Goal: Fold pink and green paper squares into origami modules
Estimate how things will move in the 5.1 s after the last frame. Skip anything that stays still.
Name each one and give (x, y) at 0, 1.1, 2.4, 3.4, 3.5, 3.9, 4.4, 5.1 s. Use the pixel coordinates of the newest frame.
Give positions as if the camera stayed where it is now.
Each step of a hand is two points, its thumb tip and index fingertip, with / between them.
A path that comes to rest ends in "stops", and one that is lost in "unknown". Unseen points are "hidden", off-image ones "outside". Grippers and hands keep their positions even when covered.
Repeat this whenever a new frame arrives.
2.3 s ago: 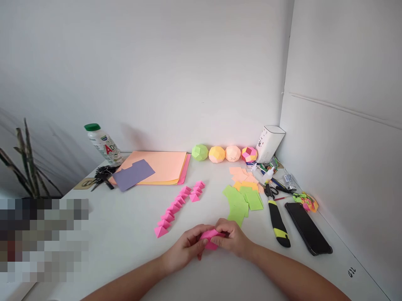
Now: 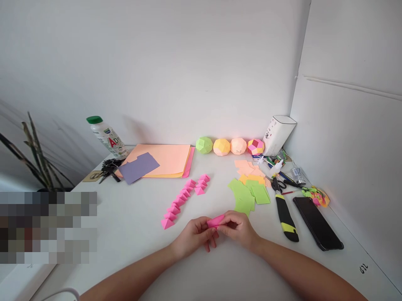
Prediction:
pink paper square: (216, 222) (216, 222) (214, 219) (216, 226) (215, 224) (214, 223) (224, 214) (216, 219)
left hand: (218, 228)/(219, 230) (219, 229)/(217, 233) (217, 224)/(212, 232) (216, 235)/(216, 237) (216, 233)/(215, 235) (218, 231)/(214, 233) (213, 224)/(207, 228) (212, 222)/(208, 220)
right hand: (218, 227)/(220, 229) (219, 224)/(221, 226) (218, 224)/(221, 230) (221, 233)/(220, 235) (224, 229)/(227, 231) (219, 228)/(216, 226) (223, 220)/(224, 224) (222, 226)/(219, 222)

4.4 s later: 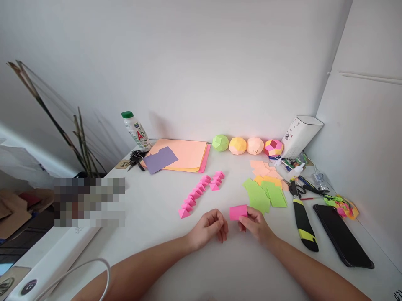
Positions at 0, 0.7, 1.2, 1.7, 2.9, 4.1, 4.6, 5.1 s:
pink paper square: (238, 212) (230, 216) (231, 227) (230, 229) (230, 226) (231, 224) (230, 227) (232, 230)
left hand: (228, 220)/(221, 224) (227, 219)/(223, 216) (228, 221)/(227, 226) (229, 226)/(232, 224) (229, 228)/(237, 228) (233, 227)/(235, 223) (230, 223)/(229, 220) (230, 223)/(229, 223)
right hand: (237, 218)/(238, 222) (235, 224)/(233, 219) (232, 224)/(236, 231) (232, 227)/(236, 233) (233, 224)/(232, 224) (231, 224)/(228, 219) (232, 222)/(229, 223) (233, 224)/(229, 228)

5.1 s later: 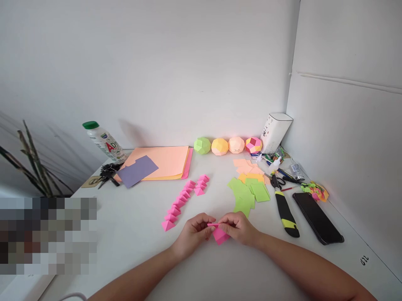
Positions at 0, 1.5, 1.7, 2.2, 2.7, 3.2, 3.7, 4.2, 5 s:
left hand: (216, 226)/(216, 225) (212, 221)/(212, 222) (216, 224)/(215, 228) (217, 228)/(213, 234) (213, 222)/(211, 225) (218, 230)/(214, 233) (215, 226)/(212, 230) (215, 230)/(209, 233) (206, 212)/(206, 220)
right hand: (220, 226)/(217, 230) (220, 224)/(219, 229) (220, 225)/(219, 230) (219, 228)/(220, 234) (220, 226)/(222, 233) (220, 230)/(219, 234) (222, 227)/(222, 232) (224, 227)/(224, 230) (222, 218)/(216, 220)

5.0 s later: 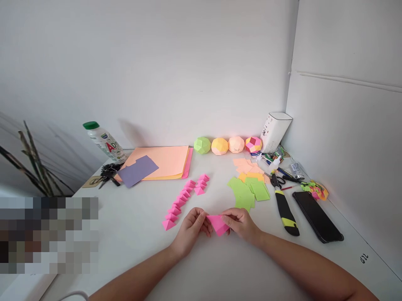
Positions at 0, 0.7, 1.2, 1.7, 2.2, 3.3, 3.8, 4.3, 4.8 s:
left hand: (206, 211)/(206, 219) (208, 213)/(202, 214) (212, 220)/(209, 221) (213, 226)/(216, 214) (214, 223)/(219, 222) (215, 226)/(222, 222) stops
right hand: (222, 217)/(216, 219) (221, 220)/(215, 219) (219, 227)/(215, 212) (219, 227)/(221, 227) (220, 222)/(224, 224) (220, 225)/(220, 223) (221, 223)/(221, 223) stops

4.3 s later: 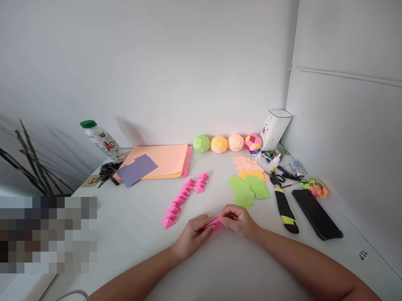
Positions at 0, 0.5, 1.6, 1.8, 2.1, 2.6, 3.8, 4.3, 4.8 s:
left hand: (215, 225)/(222, 222) (214, 225)/(222, 222) (215, 223)/(218, 224) (215, 223)/(218, 226) (215, 222)/(216, 225) (214, 223)/(212, 230) (211, 221)/(209, 227) (215, 224)/(213, 232) (212, 217)/(212, 226)

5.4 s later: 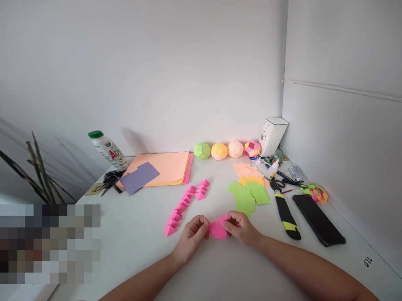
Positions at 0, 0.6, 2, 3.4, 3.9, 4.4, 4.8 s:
left hand: (209, 222)/(208, 229) (210, 222)/(207, 229) (211, 221)/(207, 229) (214, 234)/(218, 221) (215, 232)/(220, 220) (217, 234)/(223, 226) (218, 236)/(226, 227)
right hand: (223, 223)/(227, 228) (222, 223)/(227, 229) (219, 232)/(224, 231) (221, 229)/(222, 236) (221, 229)/(224, 237) (221, 229)/(225, 236) (220, 231)/(221, 232)

